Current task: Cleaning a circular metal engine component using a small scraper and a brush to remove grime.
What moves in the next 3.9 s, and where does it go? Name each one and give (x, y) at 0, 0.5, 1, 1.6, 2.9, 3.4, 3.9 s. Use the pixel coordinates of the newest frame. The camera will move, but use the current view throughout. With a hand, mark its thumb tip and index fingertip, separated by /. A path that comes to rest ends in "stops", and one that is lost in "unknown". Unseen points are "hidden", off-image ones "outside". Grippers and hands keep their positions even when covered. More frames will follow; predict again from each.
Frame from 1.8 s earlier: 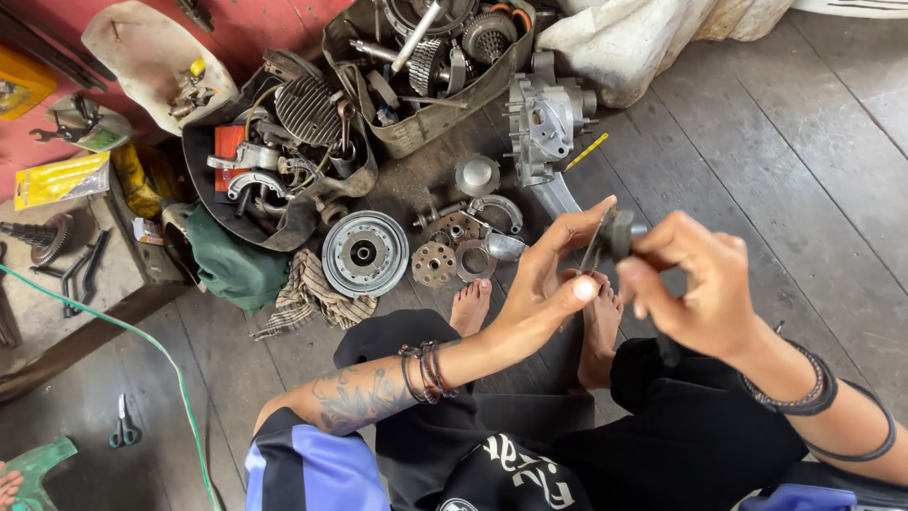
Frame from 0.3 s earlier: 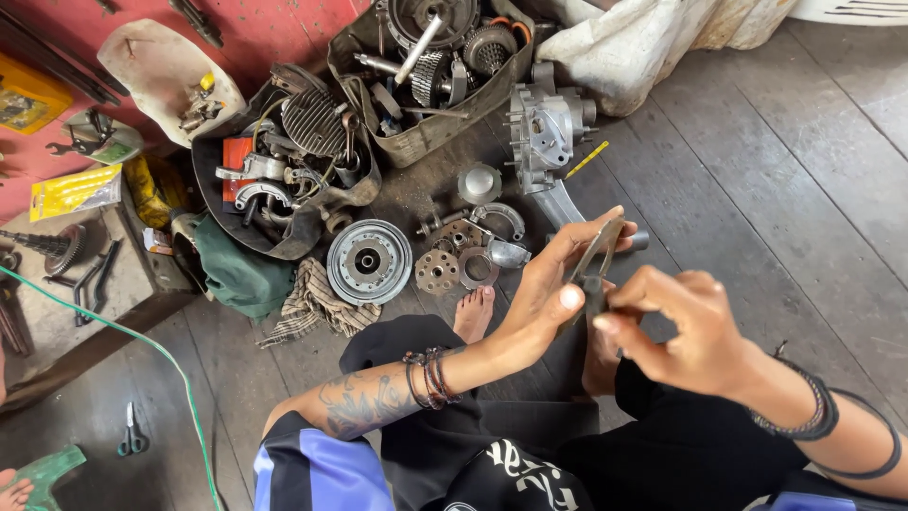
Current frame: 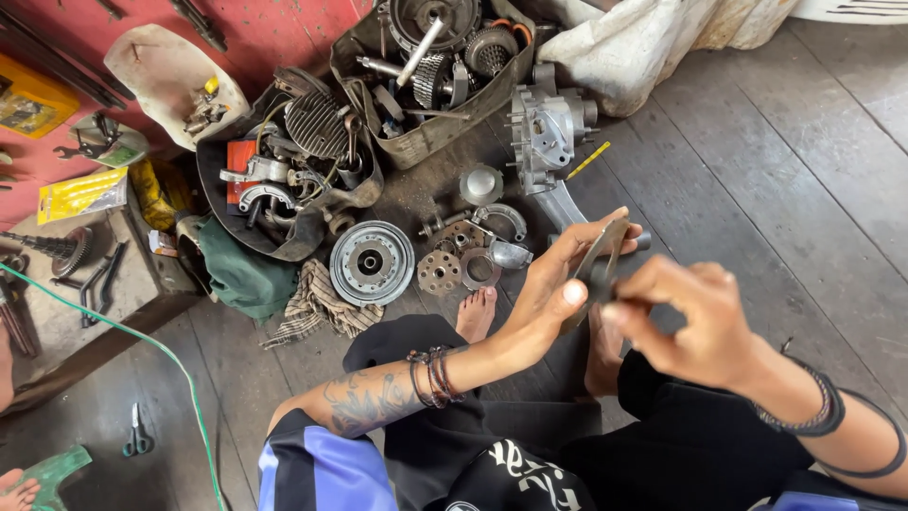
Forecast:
brown ring-shaped clutch plate: (597, 261) (596, 262) (595, 269) (595, 270) (593, 275) (604, 285) (604, 271)
small dark wire brush: (607, 295) (605, 299) (618, 289) (611, 298) (655, 296) (640, 319) (549, 436)
left hand: (586, 288)/(624, 217) (584, 286)/(622, 218) (584, 284)/(621, 221) (585, 286)/(623, 224) (586, 278)/(622, 229) (582, 268)/(648, 234) (561, 214)/(658, 228)
right hand: (614, 299)/(630, 304) (613, 305)/(632, 307) (617, 301)/(632, 298) (615, 304)/(633, 305) (625, 282)/(642, 284) (622, 310)/(638, 309) (576, 434)/(578, 419)

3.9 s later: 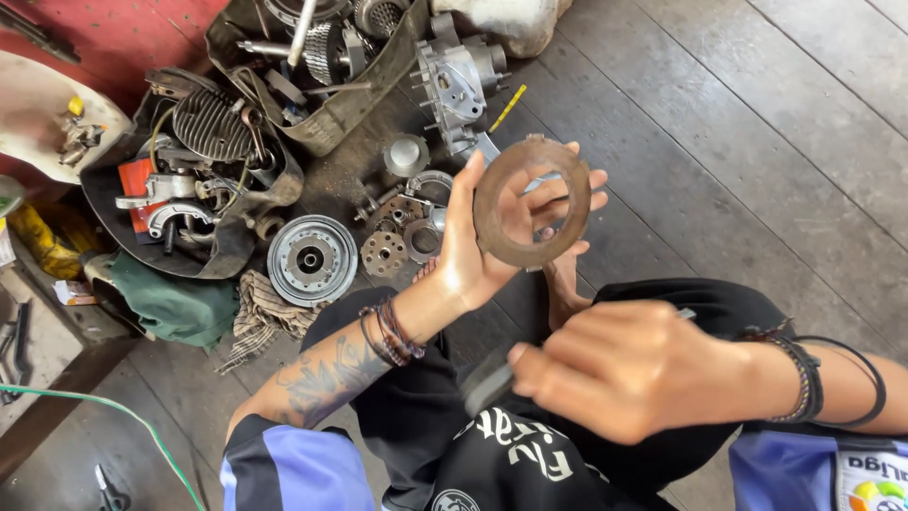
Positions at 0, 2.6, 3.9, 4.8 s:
brown ring-shaped clutch plate: (532, 203) (457, 217) (422, 242) (428, 317)
small dark wire brush: (504, 378) (509, 233) (516, 222) (559, 287)
left hand: (474, 153)/(575, 148) (386, 213)/(472, 168) (354, 261)/(399, 175) (351, 330)/(413, 242)
right hand: (530, 369)/(528, 354) (569, 221)/(551, 214) (496, 235)/(500, 231) (552, 284)/(546, 280)

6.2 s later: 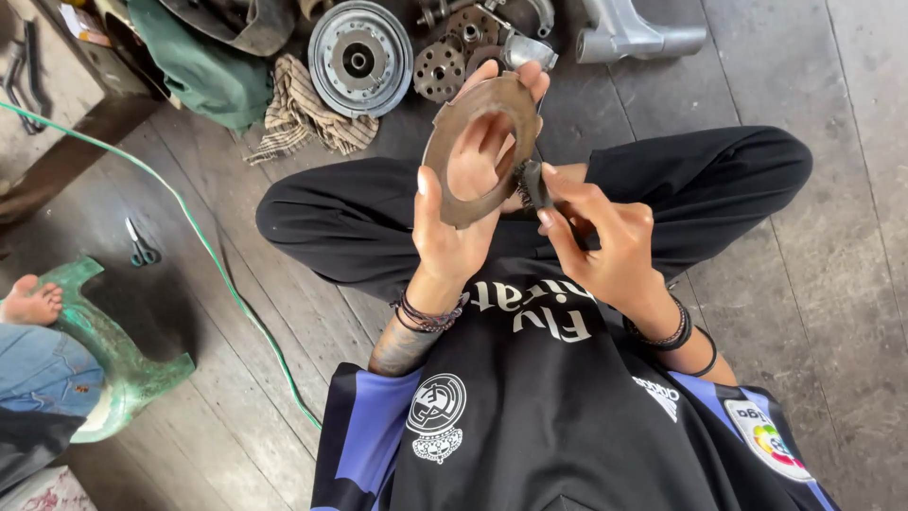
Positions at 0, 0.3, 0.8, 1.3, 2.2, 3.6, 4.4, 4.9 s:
brown ring-shaped clutch plate: (482, 150) (488, 161) (473, 156) (483, 188) (554, 179) (545, 170) (546, 177) (573, 168)
small dark wire brush: (556, 210) (571, 194) (549, 214) (566, 192) (617, 214) (553, 228) (589, 203) (613, 170)
left hand: (438, 171)/(499, 69) (442, 191)/(499, 82) (453, 190)/(479, 77) (449, 182)/(474, 82) (510, 151)/(549, 104) (522, 133)/(567, 96) (558, 144)/(584, 91) (595, 203)/(586, 70)
right hand: (553, 203)/(554, 170) (559, 193)/(560, 159) (544, 206)/(540, 173) (554, 188)/(539, 163) (588, 219)/(585, 203) (540, 223)/(543, 212) (559, 191)/(561, 184) (606, 166)/(632, 109)

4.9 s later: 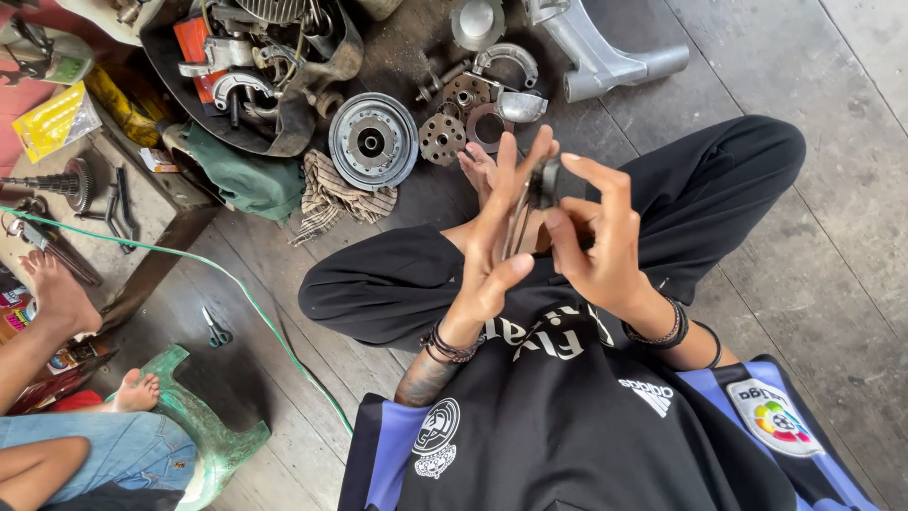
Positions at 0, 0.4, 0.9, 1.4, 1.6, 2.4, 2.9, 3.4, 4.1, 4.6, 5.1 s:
brown ring-shaped clutch plate: (519, 220) (516, 227) (523, 228) (518, 226) (514, 235) (511, 229) (467, 211) (462, 209) (457, 216) (467, 220) (471, 236)
small dark wire brush: (565, 210) (560, 230) (574, 220) (566, 218) (560, 240) (555, 233) (539, 123) (542, 137) (515, 180) stops
thin screwdriver-like scraper: (531, 159) (531, 159) (531, 159) (531, 159) (531, 159) (531, 159) (531, 159) (531, 159) (531, 159) (568, 172) (535, 226)
left hand: (540, 249)/(515, 135) (534, 259)/(527, 143) (539, 259)/(536, 143) (526, 257)/(524, 140) (501, 264)/(528, 140) (492, 255)/(524, 134) (414, 192)/(471, 141) (404, 190)/(467, 144) (393, 197)/(454, 171) (408, 219)/(483, 143) (438, 260)/(490, 155)
right hand: (559, 207)/(567, 157) (546, 225)/(547, 181) (558, 212)/(560, 166) (549, 219)/(548, 181) (543, 233)/(544, 194) (547, 222)/(541, 184) (560, 131)/(561, 101) (550, 161)/(555, 151) (537, 189)/(541, 183) (576, 183)/(579, 160) (547, 240)/(530, 210)

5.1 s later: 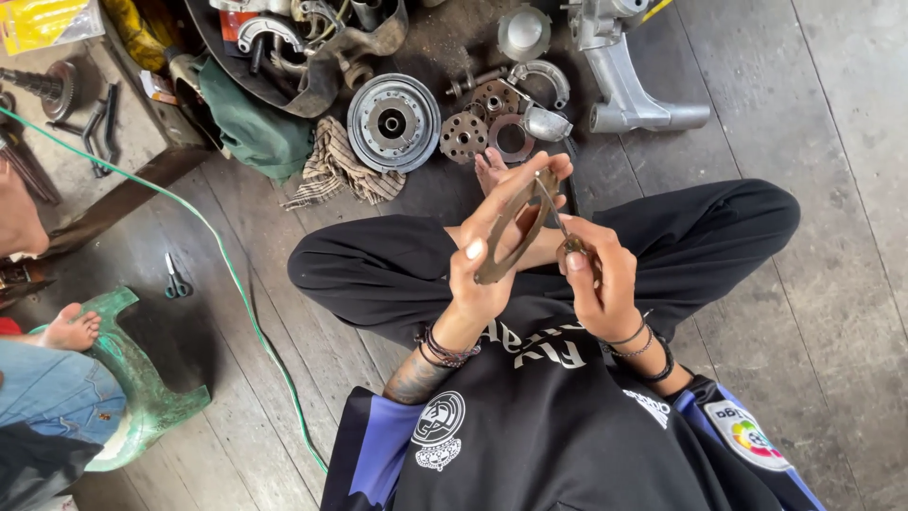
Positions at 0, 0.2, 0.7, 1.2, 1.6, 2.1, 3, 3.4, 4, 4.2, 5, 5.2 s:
thin screwdriver-like scraper: hidden hidden hidden hidden hidden hidden (597, 290) (588, 309) (604, 303) (612, 272) (650, 266) (610, 247)
left hand: (483, 244)/(545, 153) (482, 247)/(542, 157) (478, 254)/(536, 156) (475, 260)/(533, 163) (475, 266)/(536, 169) (476, 259)/(536, 164) (492, 267)/(548, 168) (487, 263)/(547, 166) (479, 264)/(547, 167) (464, 255)/(542, 163) (472, 266)/(532, 161) (463, 262)/(521, 157)
right hand: (572, 249)/(560, 216) (572, 252)/(556, 220) (570, 260)/(554, 229) (564, 259)/(551, 227) (570, 254)/(559, 220) (564, 255)/(559, 223) (550, 270)/(536, 246) (548, 271)/(532, 246) (556, 256)/(540, 232) (552, 259)/(536, 239) (567, 239)/(548, 206) (561, 236)/(537, 200)

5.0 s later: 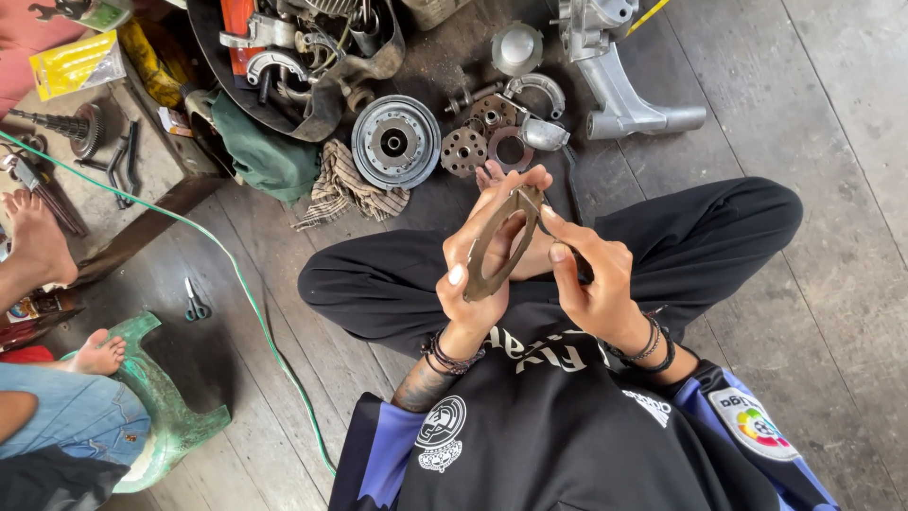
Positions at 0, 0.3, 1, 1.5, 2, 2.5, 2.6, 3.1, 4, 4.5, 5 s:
brown ring-shaped clutch plate: (502, 243) (494, 238) (488, 244) (491, 248) (495, 252) (474, 243) (479, 243) (473, 248) (484, 210) (494, 212) (505, 225)
thin screwdriver-like scraper: (562, 241) (551, 237) (543, 254) (551, 240) (538, 272) (550, 265) (553, 259) (554, 260) (531, 284) (526, 279) (551, 247)
left hand: (463, 272)/(520, 172) (454, 268)/(510, 168) (455, 275)/(504, 172) (458, 279)/(504, 175) (457, 285)/(511, 179) (433, 292)/(479, 175) (438, 292)/(487, 176) (436, 292)/(481, 177) (435, 217)/(485, 133) (452, 219)/(494, 136) (469, 241)/(517, 149)
right hand: (556, 246)/(537, 215) (550, 242)/(526, 208) (549, 249)/(526, 216) (552, 242)/(530, 211) (530, 266)/(507, 246) (556, 262)/(537, 235) (559, 256)/(538, 228) (552, 256)/(526, 236) (535, 278)/(513, 278) (523, 274)/(513, 289) (537, 240)/(528, 254)

